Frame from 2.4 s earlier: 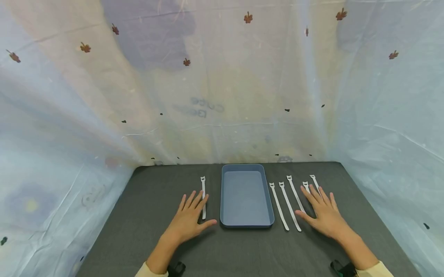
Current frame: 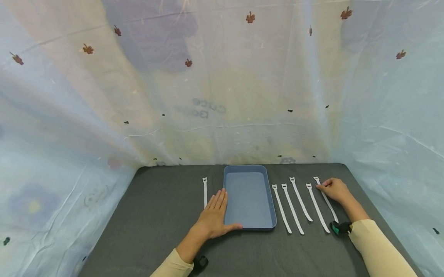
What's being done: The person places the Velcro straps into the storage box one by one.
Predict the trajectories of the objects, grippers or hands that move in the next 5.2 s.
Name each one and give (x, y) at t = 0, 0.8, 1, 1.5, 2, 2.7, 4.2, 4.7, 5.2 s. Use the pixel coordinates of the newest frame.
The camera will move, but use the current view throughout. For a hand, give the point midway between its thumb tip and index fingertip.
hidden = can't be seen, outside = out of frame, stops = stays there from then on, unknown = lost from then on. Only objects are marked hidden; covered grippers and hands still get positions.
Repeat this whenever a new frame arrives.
white Velcro strap: (326, 199) (328, 200) (329, 200) (326, 192) (315, 186) (289, 187) (245, 194) (237, 196) (234, 197)
right hand: (319, 188) (319, 191) (319, 189) (317, 179) (306, 170) (283, 172) (243, 184) (235, 185) (232, 187)

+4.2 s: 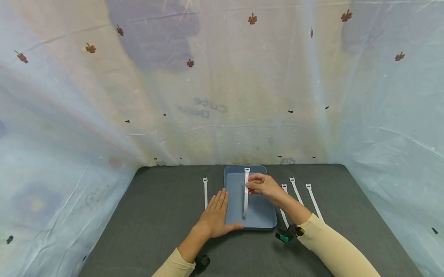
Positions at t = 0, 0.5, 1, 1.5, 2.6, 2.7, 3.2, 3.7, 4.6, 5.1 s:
white Velcro strap: (246, 193) (238, 196) (235, 197) (233, 196) stops
right hand: (244, 183) (235, 185) (232, 186) (230, 187) (229, 188) (229, 188) (232, 188) (239, 187) (265, 187) (284, 188)

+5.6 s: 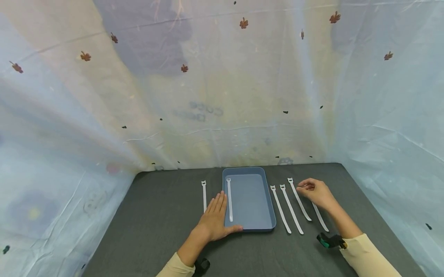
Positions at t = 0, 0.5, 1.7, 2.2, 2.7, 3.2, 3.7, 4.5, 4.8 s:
white Velcro strap: (316, 209) (316, 209) (316, 208) (317, 210) (317, 208) (322, 207) (320, 198) (293, 195) (283, 195)
right hand: (297, 188) (306, 189) (309, 198) (309, 199) (310, 197) (312, 193) (308, 185) (285, 181) (275, 180)

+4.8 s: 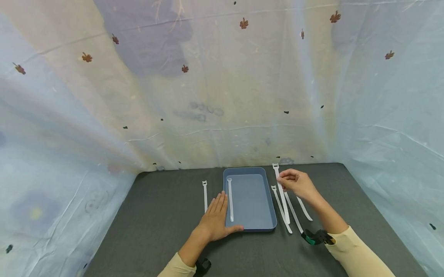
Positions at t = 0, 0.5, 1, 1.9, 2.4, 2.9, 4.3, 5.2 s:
white Velcro strap: (282, 194) (266, 194) (253, 195) (241, 197) stops
right hand: (276, 180) (261, 180) (249, 182) (237, 186) (235, 187) (235, 189) stops

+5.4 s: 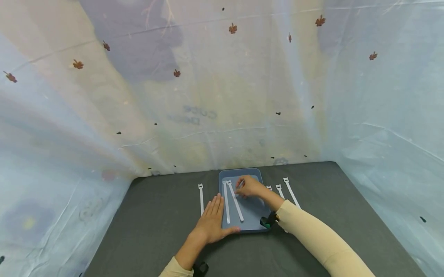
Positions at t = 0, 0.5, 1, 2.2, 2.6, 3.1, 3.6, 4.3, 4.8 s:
right hand: (234, 190) (249, 183) (270, 184) (290, 192) (290, 193) (289, 193) (290, 192) (288, 189) (284, 185)

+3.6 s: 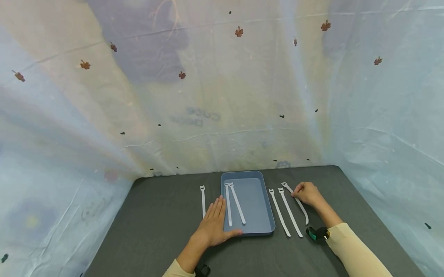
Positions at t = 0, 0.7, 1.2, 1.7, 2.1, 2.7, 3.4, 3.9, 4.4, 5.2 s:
white Velcro strap: (299, 202) (299, 200) (297, 197) (289, 196) (283, 196) (271, 196) (262, 199) (257, 202) (253, 202) (251, 204)
right hand: (293, 195) (291, 192) (287, 188) (279, 185) (272, 185) (260, 186) (250, 188) (244, 190) (242, 191) (241, 193)

